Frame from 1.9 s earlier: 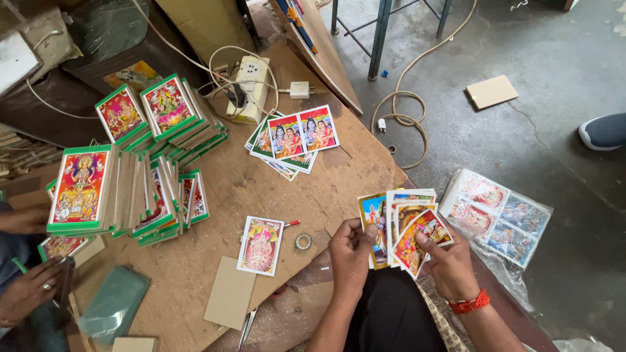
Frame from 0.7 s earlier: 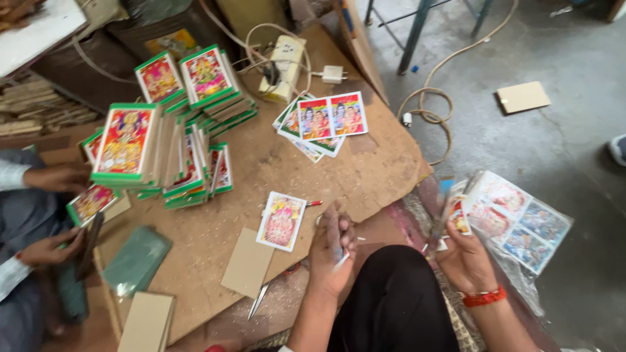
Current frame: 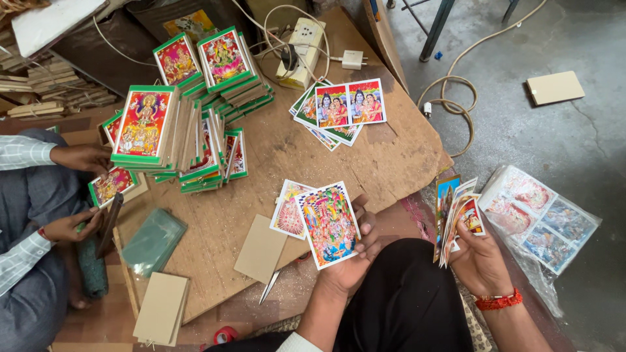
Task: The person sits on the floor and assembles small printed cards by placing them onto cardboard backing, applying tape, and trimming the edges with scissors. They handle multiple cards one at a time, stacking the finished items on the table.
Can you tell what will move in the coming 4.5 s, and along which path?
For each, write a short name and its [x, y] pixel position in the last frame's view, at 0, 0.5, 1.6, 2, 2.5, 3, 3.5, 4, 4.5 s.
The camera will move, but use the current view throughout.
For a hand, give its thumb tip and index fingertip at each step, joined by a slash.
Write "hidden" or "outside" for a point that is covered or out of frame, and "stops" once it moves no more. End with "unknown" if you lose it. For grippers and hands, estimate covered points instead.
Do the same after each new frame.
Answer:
bunch of printed deity cards: [462, 219] [462, 221] [466, 216] [467, 213] [452, 219] [429, 236] [417, 244] [397, 256] [439, 230]
deity card with checkered top: [329, 225] [344, 233] [328, 236] [311, 232] [298, 220] stops
yellow-bordered blue deity card: [445, 200] [444, 207] [444, 204] [444, 202] [417, 209] [350, 243] [344, 248] [344, 241] [322, 241]
left hand: [343, 212]/[367, 201] [338, 214]/[390, 210] [354, 224]/[394, 229] [341, 223]/[381, 227] [329, 267]/[358, 261] [344, 255]/[352, 255] [345, 260]/[329, 237] [354, 255]/[353, 269] [337, 253]/[324, 241]
right hand: [462, 223]/[457, 208] [463, 225]/[457, 208] [467, 221]/[463, 200] [468, 219]/[463, 200] [457, 222]/[459, 201] [438, 240]/[435, 224] [427, 245]/[424, 230] [414, 254]/[414, 236] [445, 236]/[446, 215]

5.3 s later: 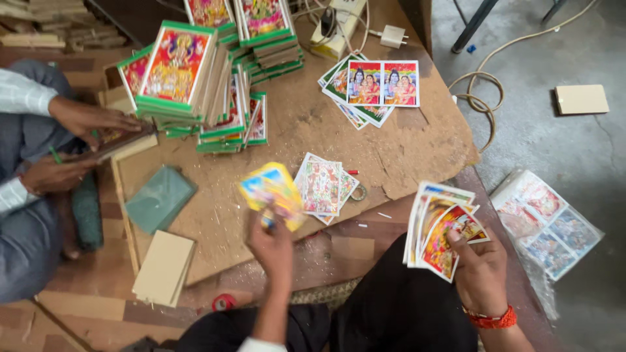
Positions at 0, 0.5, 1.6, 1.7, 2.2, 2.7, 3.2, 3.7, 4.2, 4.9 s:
bunch of printed deity cards: [445, 231] [402, 248] [455, 223] [441, 233] [412, 251] [428, 255] [425, 249] [419, 254] [425, 272] [529, 219]
yellow-bordered blue deity card: [272, 196] [365, 213] [337, 199] [342, 199] [380, 208] [403, 214] [392, 204] [406, 206] hidden hidden
brown baby Krishna card: hidden hidden [357, 235] [360, 236] [367, 251] [396, 243] [374, 240] [374, 235] hidden hidden
left hand: [280, 210]/[278, 203] [380, 237]/[367, 247] [336, 223]/[339, 236] [346, 226]/[347, 234] [374, 245]/[376, 237] [402, 248]/[403, 245] [388, 243]/[387, 237] [402, 252]/[383, 225] [436, 288]/[423, 265] [322, 204]/[295, 176]
right hand: [455, 231]/[455, 217] [417, 246]/[421, 233] [468, 225]/[471, 205] [455, 229]/[458, 216] [427, 249]/[421, 231] [439, 252]/[442, 233] [463, 240]/[458, 235] [442, 241]/[442, 229] [439, 288]/[450, 260] [559, 236]/[577, 225]

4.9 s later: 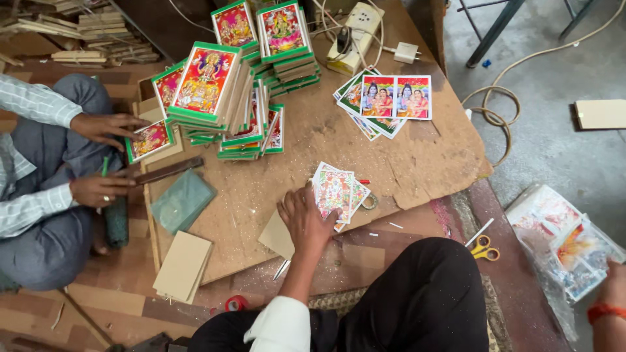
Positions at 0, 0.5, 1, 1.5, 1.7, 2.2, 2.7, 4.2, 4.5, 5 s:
deity card with checkered top: [358, 195] [358, 195] [427, 168] [429, 162] stops
red and green deity card: [334, 194] [324, 178] [356, 166] [292, 234] [306, 222] [298, 222] [305, 223] [300, 225] stops
pale pink deity card: [318, 179] [318, 179] [404, 161] stops
cardboard backing piece: [278, 235] [278, 235] [278, 235] [278, 235] [278, 235] [278, 230] [292, 227] [295, 226] stops
left hand: [334, 212]/[309, 184] [322, 192]/[315, 187] [343, 172]/[349, 174] [313, 239]/[306, 229] [311, 253]/[301, 245] [288, 236]/[275, 227] [292, 236]/[284, 229] [288, 238]/[281, 231] stops
right hand: [580, 253]/[599, 243] [456, 220]/[465, 195] [418, 164]/[425, 154] [331, 237]/[328, 209] [332, 216]/[328, 199] [319, 207]/[321, 193] [336, 211]/[338, 200] [363, 201]/[357, 192] [339, 212]/[342, 208] [349, 205]/[348, 202]

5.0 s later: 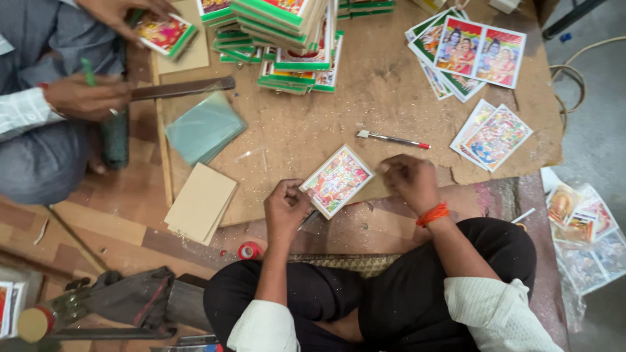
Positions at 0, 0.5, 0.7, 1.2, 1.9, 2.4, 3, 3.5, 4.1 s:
red and green deity card: [336, 181] [338, 180] [338, 180] [338, 180] [338, 180] [338, 180] [339, 180] [350, 177] [350, 177]
cardboard backing piece: [336, 182] [338, 181] [338, 181] [338, 181] [338, 181] [338, 181] [339, 181] [350, 178] [350, 178]
green tape roll: [416, 173] [408, 178] [374, 216] [365, 234] [344, 228] [343, 229] hidden hidden [359, 227]
left hand: [310, 192]/[303, 182] [322, 214]/[317, 203] [371, 235]/[365, 218] [339, 223]/[339, 224] [306, 191]/[302, 192] [306, 190]/[302, 191] [328, 205]/[303, 183] [305, 183]/[304, 180] [257, 159]/[256, 150]
right hand: [387, 168]/[385, 164] [411, 176]/[413, 167] [386, 215]/[383, 200] [361, 237]/[359, 226] [345, 235]/[335, 220] [346, 232]/[336, 220] [345, 232]/[336, 221] [351, 229]/[341, 216] [355, 228]/[351, 211]

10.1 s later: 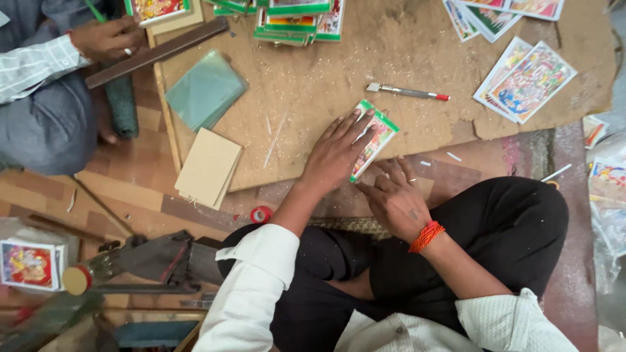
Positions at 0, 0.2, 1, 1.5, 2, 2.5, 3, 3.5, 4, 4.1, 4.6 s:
red and green deity card: [372, 139] [365, 139] [359, 139] [355, 133] [355, 133] [355, 133] [351, 135] [382, 13] stops
cardboard backing piece: [372, 140] [365, 140] [359, 140] [355, 134] [355, 134] [355, 134] [351, 136] [382, 14] stops
green tape roll: hidden hidden hidden hidden [371, 186] [373, 180] [425, 158] [418, 157] [422, 127] stops
cardboard backing piece: [208, 167] [208, 167] [208, 167] [208, 167] [208, 167] [208, 167] [208, 167] [208, 167] [215, 157] [215, 155] [367, 134]
left hand: [359, 153]/[374, 128] [351, 171]/[362, 144] [324, 150]/[345, 132] [281, 138]/[275, 124] [342, 183]/[344, 174] [340, 187]/[340, 181] [351, 175]/[334, 142] [354, 90]/[341, 58] [234, 176]/[194, 150] [238, 174]/[202, 150] [373, 160]/[350, 133]
right hand: [373, 197]/[359, 183] [371, 197]/[357, 183] [376, 198]/[360, 181] [375, 194]/[360, 174] [373, 185]/[364, 152] [376, 175]/[362, 150] [421, 157]/[422, 138] [419, 157]/[417, 138] [430, 119]/[429, 101] [457, 105]/[460, 81] [506, 99]/[556, 31]

